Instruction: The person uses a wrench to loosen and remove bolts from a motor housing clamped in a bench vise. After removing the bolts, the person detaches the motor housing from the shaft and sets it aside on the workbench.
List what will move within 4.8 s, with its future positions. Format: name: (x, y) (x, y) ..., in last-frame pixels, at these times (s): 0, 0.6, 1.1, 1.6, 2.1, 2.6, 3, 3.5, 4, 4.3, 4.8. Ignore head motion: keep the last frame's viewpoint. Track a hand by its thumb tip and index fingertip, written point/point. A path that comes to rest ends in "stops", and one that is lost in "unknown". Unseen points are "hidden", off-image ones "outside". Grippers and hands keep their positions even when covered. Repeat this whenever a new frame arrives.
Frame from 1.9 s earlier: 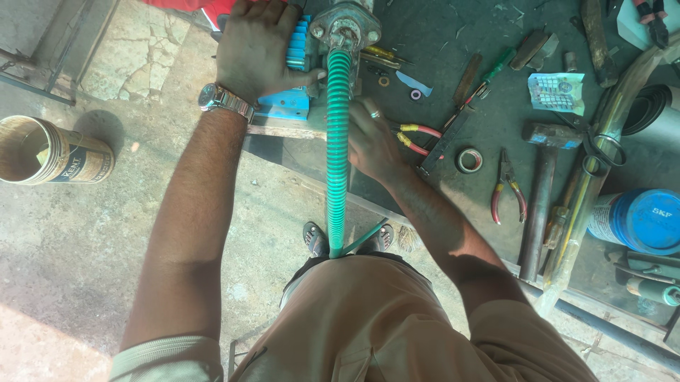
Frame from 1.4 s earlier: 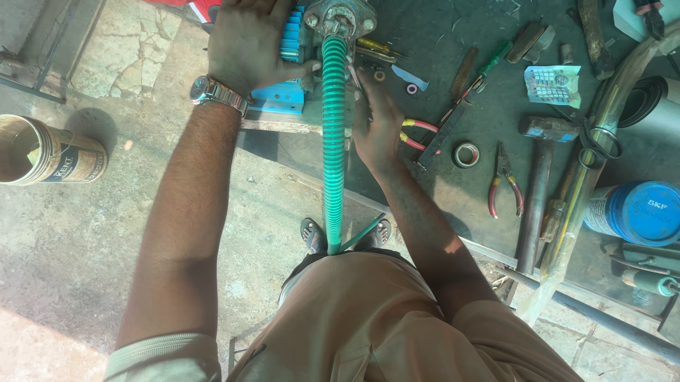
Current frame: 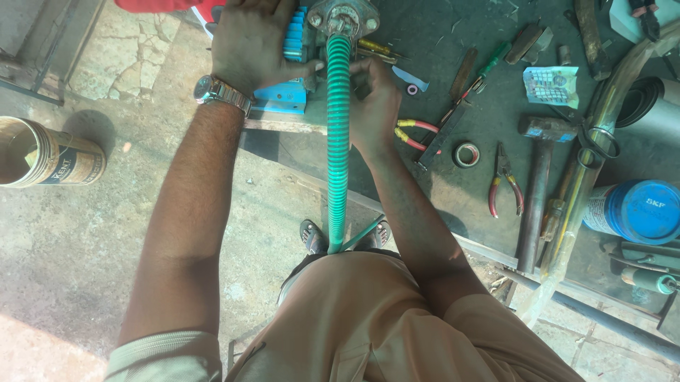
small steel wrench: (361, 70) (367, 70) (375, 43) (377, 57) (349, 74) (347, 82) (346, 71) (373, 45) (346, 74) (346, 72) (366, 56)
left hand: (320, 72)/(286, 1) (318, 71)/(279, 12) (316, 74)/(278, 12) (318, 74)/(277, 11) (318, 69)/(278, 12) (314, 68)/(275, 12) (314, 69)/(274, 14) (314, 72)/(277, 12) (314, 66)/(279, 9) (313, 66)/(278, 7) (316, 66)/(279, 1)
right hand: (339, 82)/(348, 77) (356, 86)/(353, 70) (389, 36)/(388, 31) (404, 44)/(400, 40) (352, 85)/(348, 76) (326, 117)/(324, 102) (332, 117)/(327, 104) (386, 39)/(386, 34) (332, 114)/(333, 102) (331, 126)/(328, 111) (361, 61)/(358, 61)

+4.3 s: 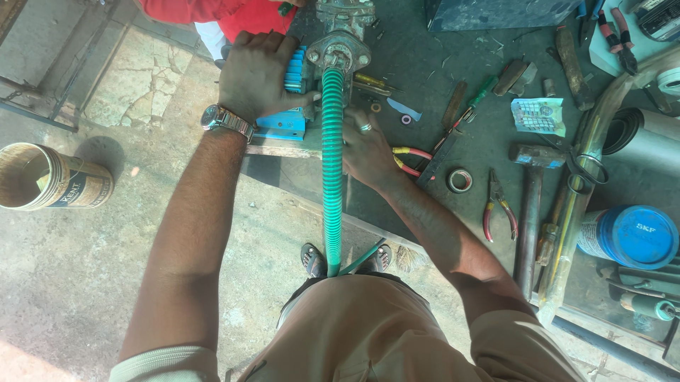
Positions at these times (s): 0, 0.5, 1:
small steel wrench: (348, 104) (367, 91) (348, 111)
right hand: (333, 153)/(331, 139) (363, 95)/(360, 95) (337, 153)/(335, 141)

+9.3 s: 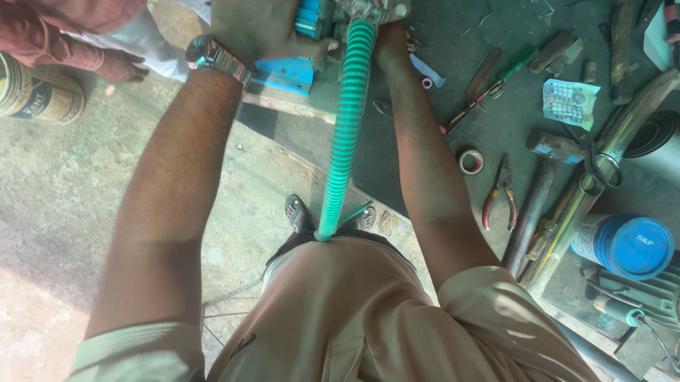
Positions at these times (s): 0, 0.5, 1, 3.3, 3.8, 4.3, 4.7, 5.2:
small steel wrench: hidden hidden hidden (378, 72) (375, 53) (373, 39) (371, 31) (394, 41)
right hand: (358, 19)/(359, 13) (377, 37)/(370, 32) (376, 49)/(369, 48) (370, 75)/(370, 62) (405, 13)/outside (367, 40)/(363, 40) (373, 41)/(364, 37) (412, 46)/(417, 37)

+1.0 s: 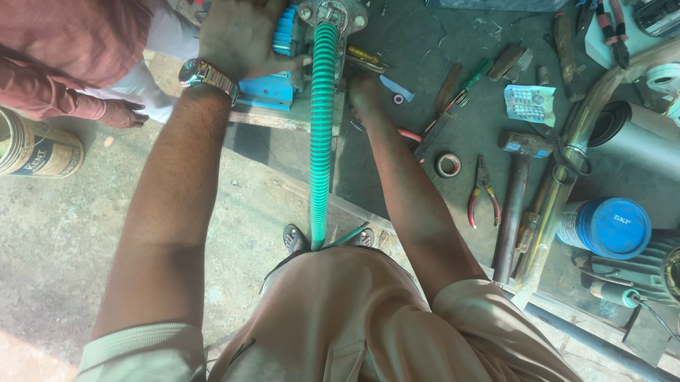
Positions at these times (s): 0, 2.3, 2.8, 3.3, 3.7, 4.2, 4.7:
small steel wrench: hidden (360, 88) (356, 73) (353, 62) (351, 55) (371, 61) (353, 85)
right hand: (357, 71)/(351, 71) (352, 91)/(351, 79) (379, 36)/(374, 21) (348, 64)/(344, 65) (353, 64)/(345, 61) (388, 64)/(392, 56) (360, 90)/(356, 85)

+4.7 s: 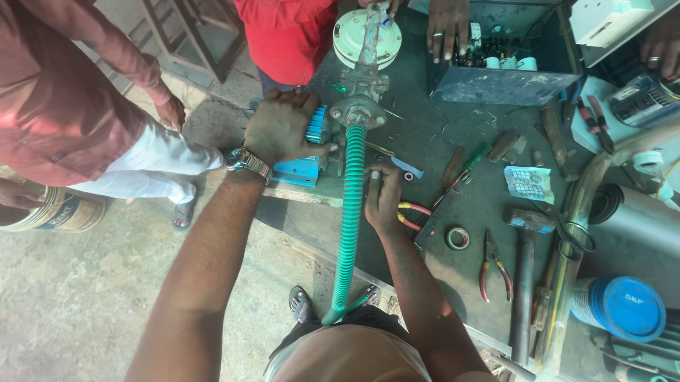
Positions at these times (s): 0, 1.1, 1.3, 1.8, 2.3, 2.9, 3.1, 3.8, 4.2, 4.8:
small steel wrench: (371, 168) (366, 166) (368, 167) (374, 143) (367, 140) (363, 138) (373, 143) (372, 163) (369, 166) (368, 170)
right hand: (376, 171)/(373, 167) (368, 177)/(365, 173) (367, 175)/(365, 172) (384, 145)/(382, 137) (349, 125)/(350, 114) (365, 142)/(362, 140) (370, 148)/(365, 145) (378, 170)/(375, 166) (370, 176)/(370, 172) (367, 183)/(366, 180)

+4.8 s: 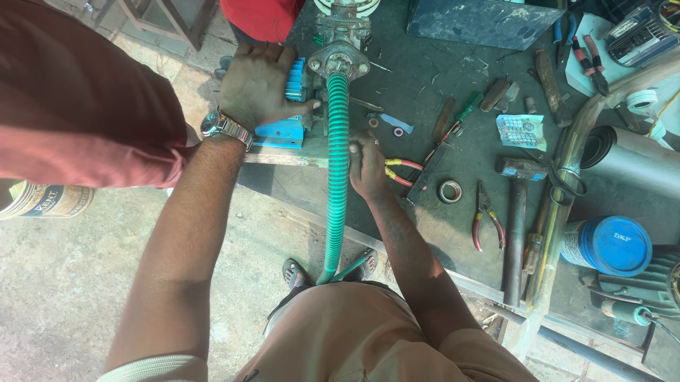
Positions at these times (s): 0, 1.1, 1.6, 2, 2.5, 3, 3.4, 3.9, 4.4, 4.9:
small steel wrench: (353, 129) hidden (366, 107) (369, 105) (357, 132) (357, 134) (357, 133) (356, 132) (357, 131) (362, 100)
right hand: (354, 143)/(352, 140) (338, 87)/(338, 76) (359, 113)/(352, 113) (386, 104)/(381, 101) (362, 139)/(357, 136) (359, 142)/(353, 141) (362, 141)/(356, 139) (359, 140)/(352, 139) (359, 138)/(353, 136) (373, 112)/(368, 103)

